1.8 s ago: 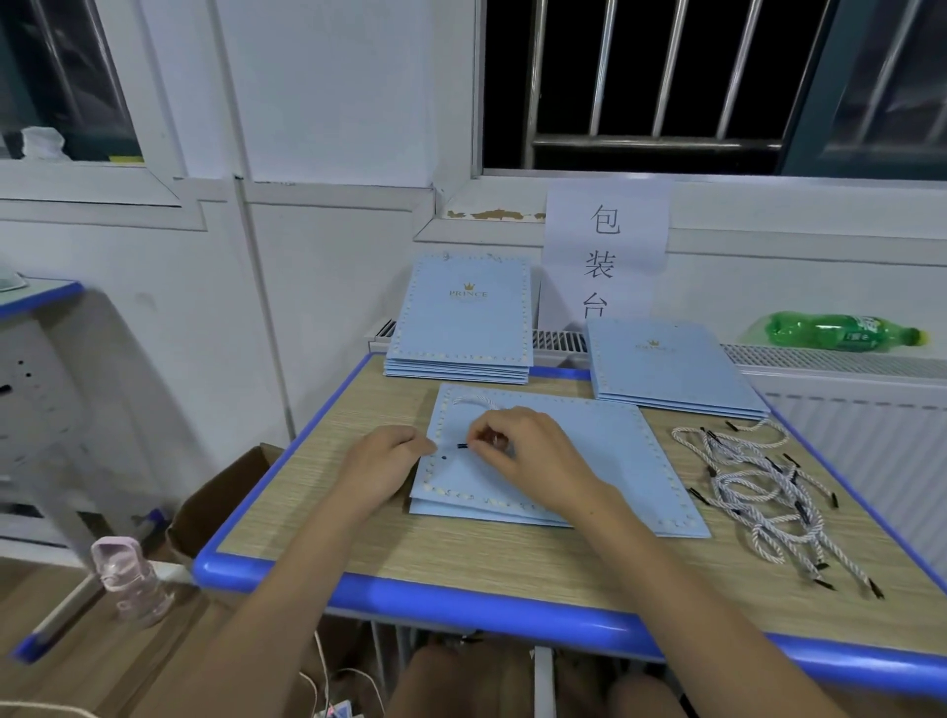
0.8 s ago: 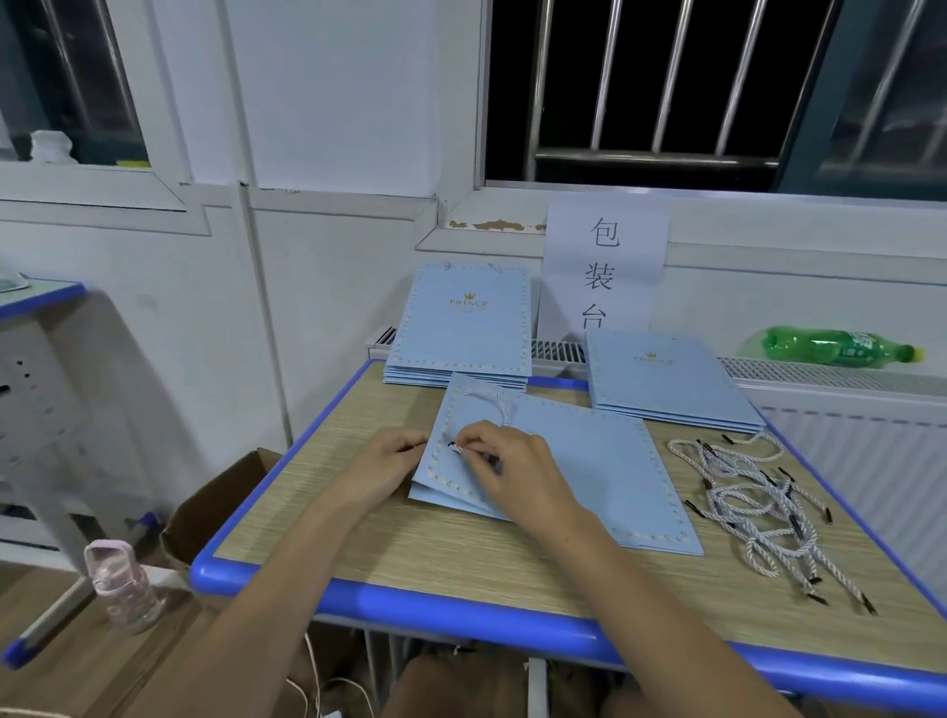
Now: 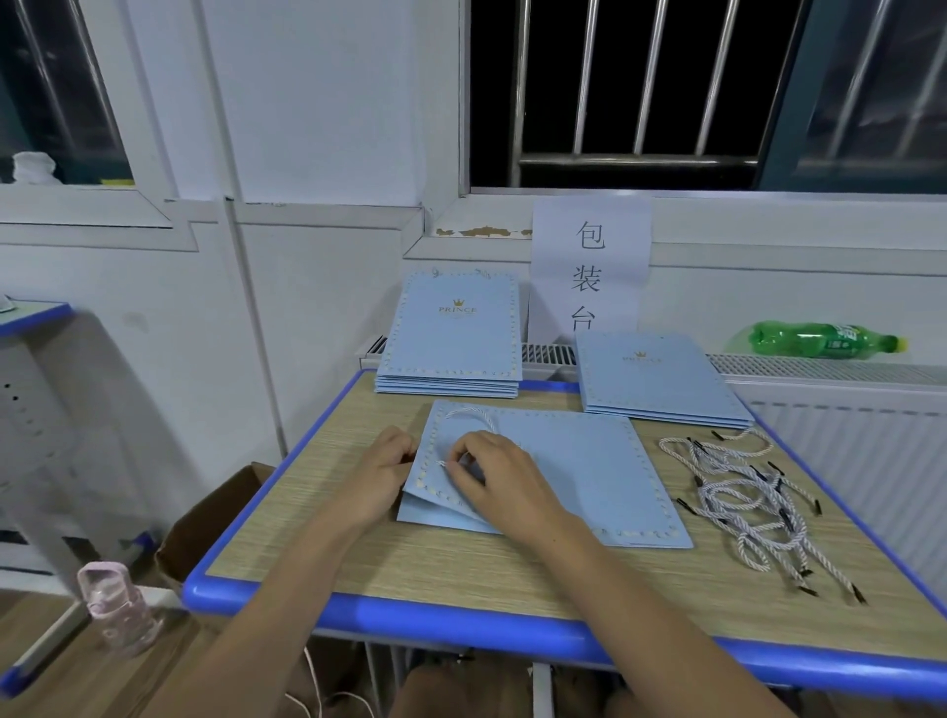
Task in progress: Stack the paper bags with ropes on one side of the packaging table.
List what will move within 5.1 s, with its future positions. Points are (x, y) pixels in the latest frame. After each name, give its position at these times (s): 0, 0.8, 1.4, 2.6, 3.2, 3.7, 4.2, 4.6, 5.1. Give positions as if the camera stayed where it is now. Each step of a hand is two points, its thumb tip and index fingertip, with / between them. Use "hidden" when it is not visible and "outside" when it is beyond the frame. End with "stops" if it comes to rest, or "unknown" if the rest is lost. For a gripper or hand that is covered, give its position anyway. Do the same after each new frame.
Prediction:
light blue paper bag: (545, 471) (551, 471) (559, 476) (543, 477) (561, 437) (556, 490) (555, 514) stops
white rope handle: (481, 416) (488, 415) (479, 418) (346, 445) (424, 441) (362, 526) (399, 482) (400, 498) hidden
left hand: (425, 462)/(421, 467) (441, 434)/(440, 463) (472, 477)/(459, 472) (452, 459)/(455, 427) (423, 427)/(454, 433) (463, 453)/(459, 460) (406, 431)/(402, 425) (457, 443)/(432, 462) (446, 440)/(428, 450)
right hand: (448, 455)/(450, 457) (458, 441)/(459, 453) (451, 440)/(451, 451) (448, 477)/(454, 439) (512, 433)/(539, 462) (506, 358)/(528, 385) (495, 437)/(516, 437) (545, 416)/(552, 436) (700, 450)/(713, 465)

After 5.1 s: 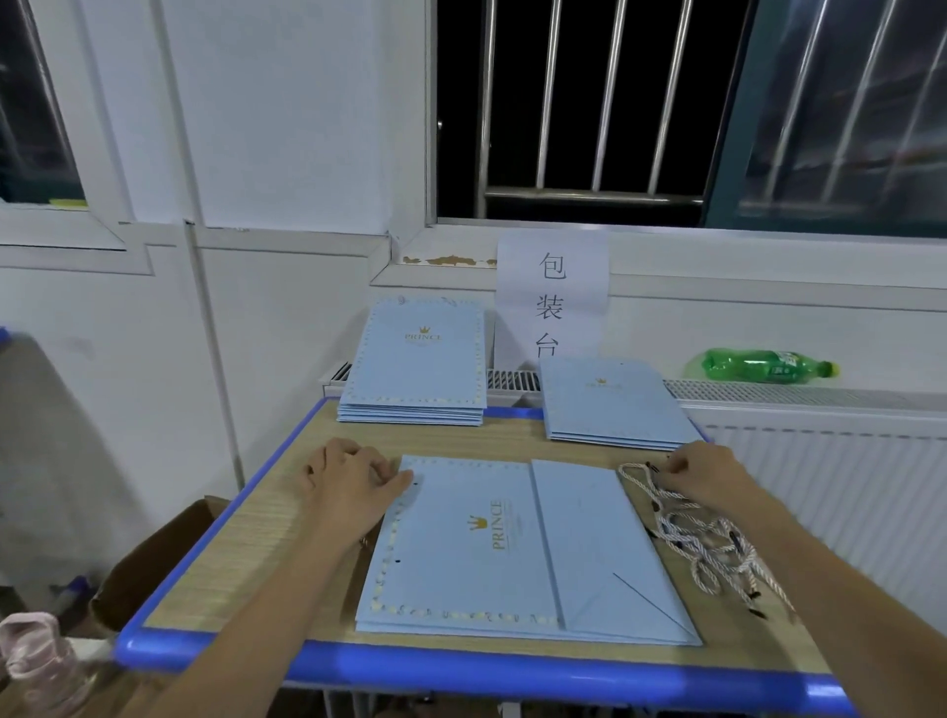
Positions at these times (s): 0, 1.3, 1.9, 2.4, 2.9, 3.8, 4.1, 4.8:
white rope handle: (666, 481) (620, 375) (563, 533) (560, 531) (554, 529) stops
left hand: (409, 471)/(391, 482) (374, 464)/(383, 488) (383, 485)/(403, 483) (411, 469)/(425, 465) (405, 463)/(422, 453) (398, 479)/(404, 481) (393, 465)/(422, 467) (420, 477)/(392, 496)
right hand: (657, 475)/(669, 489) (584, 296)/(566, 283) (439, 455)/(433, 468) (431, 454)/(421, 460) (425, 458)/(414, 456) (434, 468)/(430, 469) (437, 470)/(434, 473) (448, 466)/(443, 464)

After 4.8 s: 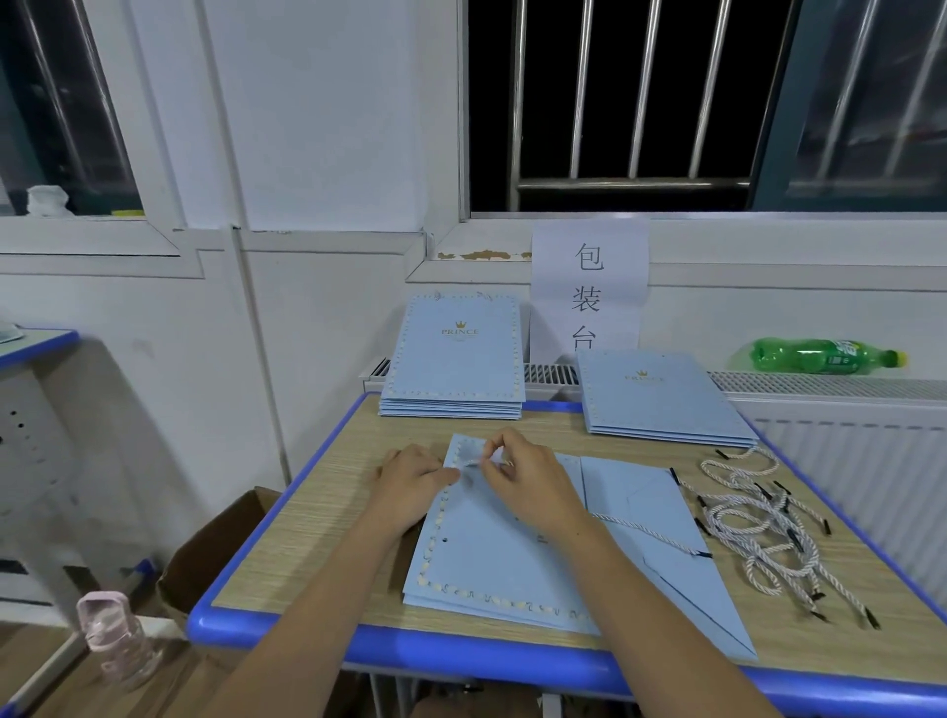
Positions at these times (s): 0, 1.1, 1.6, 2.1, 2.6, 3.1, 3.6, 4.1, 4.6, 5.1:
light blue paper bag: (567, 536) (569, 513) (568, 510) (572, 509) (561, 499) (562, 499) (559, 494) (560, 493) (562, 495) (566, 498)
white rope handle: (598, 517) (525, 456) (550, 465) (559, 470) (537, 463) (546, 465) (538, 461) (540, 461) (541, 461) (548, 465)
left hand: (462, 470)/(434, 488) (460, 482)/(448, 494) (467, 466)/(441, 500) (469, 518)/(471, 512) (470, 476)/(452, 496) (455, 455)/(463, 481) (458, 457)/(447, 490) (452, 476)/(457, 491) (442, 468)/(442, 485) (451, 480)/(465, 485)
right hand: (489, 459)/(485, 457) (495, 482)/(504, 483) (461, 478)/(454, 448) (490, 453)/(489, 466) (457, 468)/(449, 474) (459, 468)/(453, 475) (454, 466)/(447, 466) (462, 462)/(457, 463) (453, 471)/(444, 473) (461, 471)/(459, 473)

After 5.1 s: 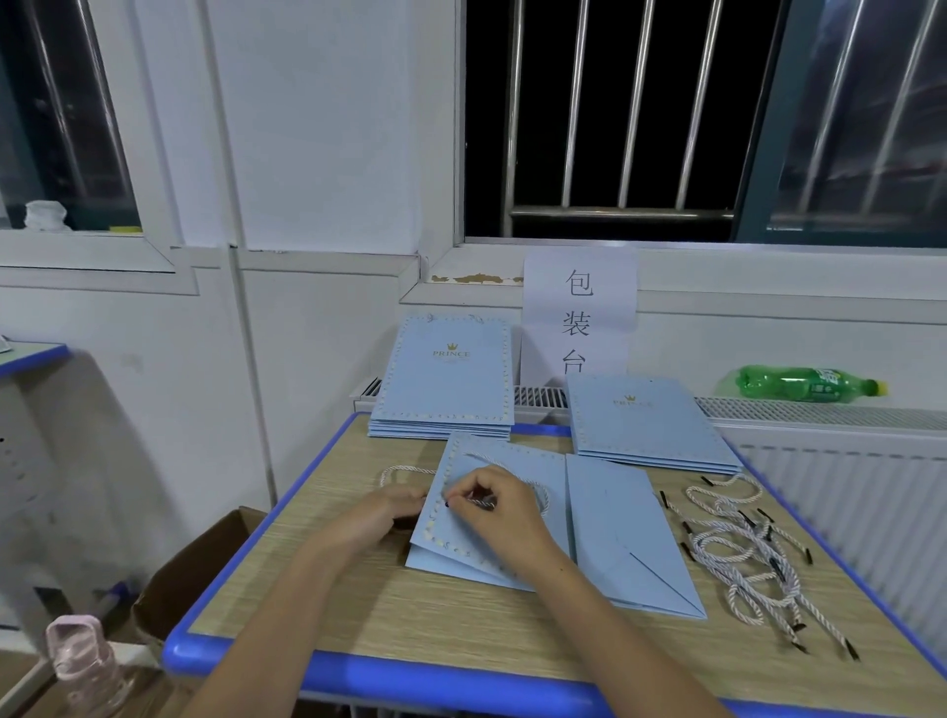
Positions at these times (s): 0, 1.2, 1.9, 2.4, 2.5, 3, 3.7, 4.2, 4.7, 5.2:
light blue paper bag: (553, 523) (555, 527) (555, 529) (557, 531) (558, 532) (560, 528) (557, 529) (553, 529) (547, 526) (526, 475)
white rope handle: (385, 472) (385, 472) (385, 472) (385, 472) (385, 472) (385, 472) (396, 500) (384, 498) (365, 478) (385, 383)
white rope handle: (534, 490) (526, 490) (522, 487) (495, 479) (493, 478) (388, 464) (393, 483) (381, 485) (359, 471) (383, 384)
left hand: (438, 503)/(452, 509) (432, 497)/(425, 510) (458, 512)/(455, 505) (466, 537)/(468, 509) (461, 529)/(464, 507) (389, 430)/(390, 439) (387, 483)/(413, 463) (366, 481)/(375, 460) (364, 470)/(364, 466) unknown
right hand: (448, 494)/(446, 497) (451, 488)/(448, 499) (460, 479)/(457, 492) (438, 491)/(437, 499) (437, 489)/(436, 495) (460, 467)/(473, 437) (440, 505)/(443, 480) (427, 531)/(438, 492) (413, 612)/(433, 504) (505, 508)/(489, 497)

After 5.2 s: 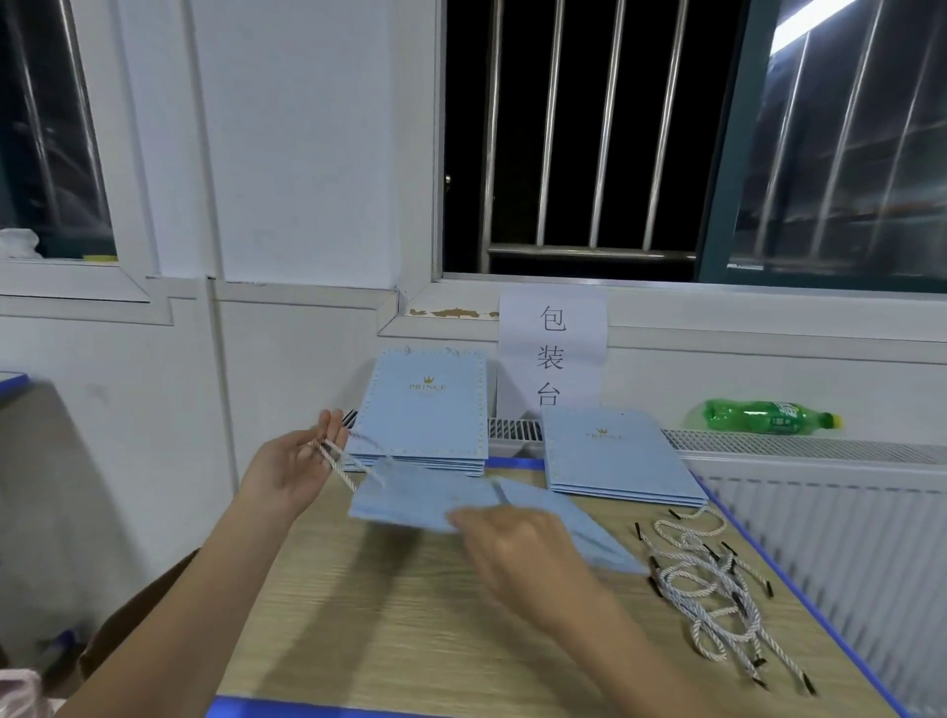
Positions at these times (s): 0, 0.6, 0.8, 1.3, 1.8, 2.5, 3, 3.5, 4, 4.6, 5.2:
light blue paper bag: (496, 512) (515, 469) (488, 552) (489, 606) (485, 610) (489, 627) (490, 625) (490, 625) (490, 612) (478, 484) (468, 346)
white rope handle: (357, 421) (383, 315) (418, 387) (444, 482) (436, 483) (436, 483) (436, 483) (436, 483) (436, 483) hidden hidden
white rope handle: (356, 420) (390, 307) (425, 381) (455, 484) (469, 484) (469, 484) (469, 484) (469, 484) (469, 484) hidden hidden
right hand: (474, 546)/(459, 534) (558, 366)/(551, 362) (552, 469)/(555, 450) (535, 549)/(551, 547) (474, 529)/(486, 488) (481, 527)/(494, 499) (493, 526)/(486, 493) (498, 525)/(521, 486) (551, 530)/(568, 507) (554, 471)/(571, 430) (536, 388)/(533, 373)

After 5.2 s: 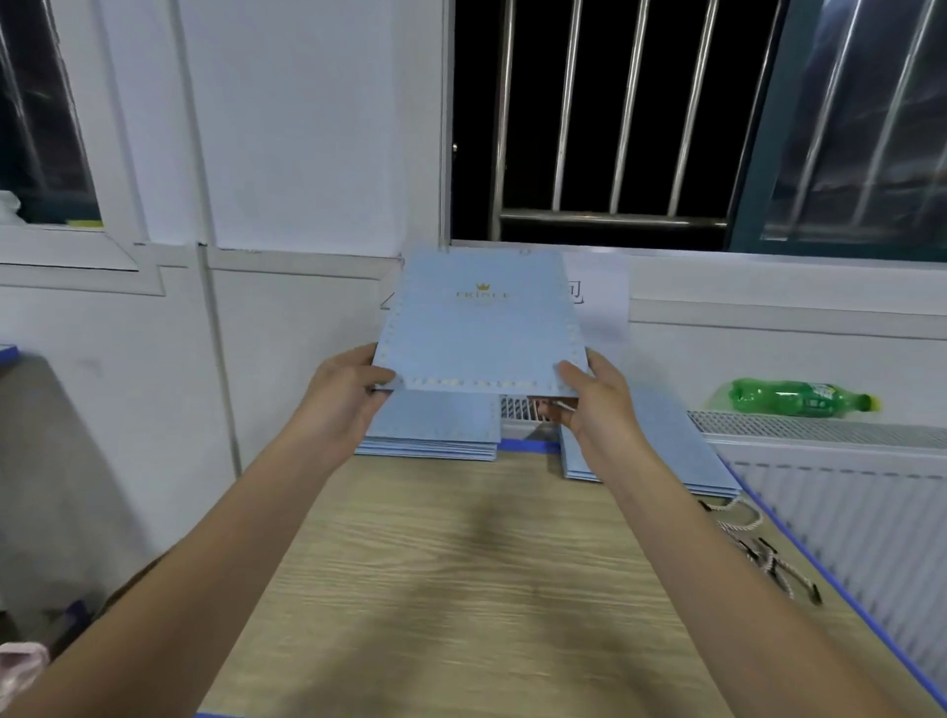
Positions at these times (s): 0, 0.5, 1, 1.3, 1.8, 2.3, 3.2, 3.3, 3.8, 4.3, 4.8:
light blue paper bag: (481, 320) (468, 377) (441, 374) (439, 375) stops
light blue paper bag: (663, 441) (663, 441) (663, 441) (663, 441) (663, 441) (663, 441) (663, 441) (663, 441) (636, 434) (616, 388) (520, 570)
left hand: (392, 375)/(410, 345) (399, 406)/(393, 384) (371, 406)/(371, 382) (375, 411)/(369, 380) (413, 434)/(375, 381) (405, 456)/(365, 387) (429, 424)/(415, 385) (490, 430)/(484, 394) (616, 459)/(589, 439) (544, 403)/(510, 392) (416, 516)/(436, 513)
right hand: (558, 367)/(554, 351) (516, 414)/(528, 399) (486, 408)/(502, 394) (483, 411)/(501, 398) (443, 451)/(481, 385) (445, 449)/(499, 385) (509, 428)/(528, 389) (578, 416)/(584, 395) (691, 462)/(712, 480) (727, 419)/(732, 401) (606, 493)/(604, 504)

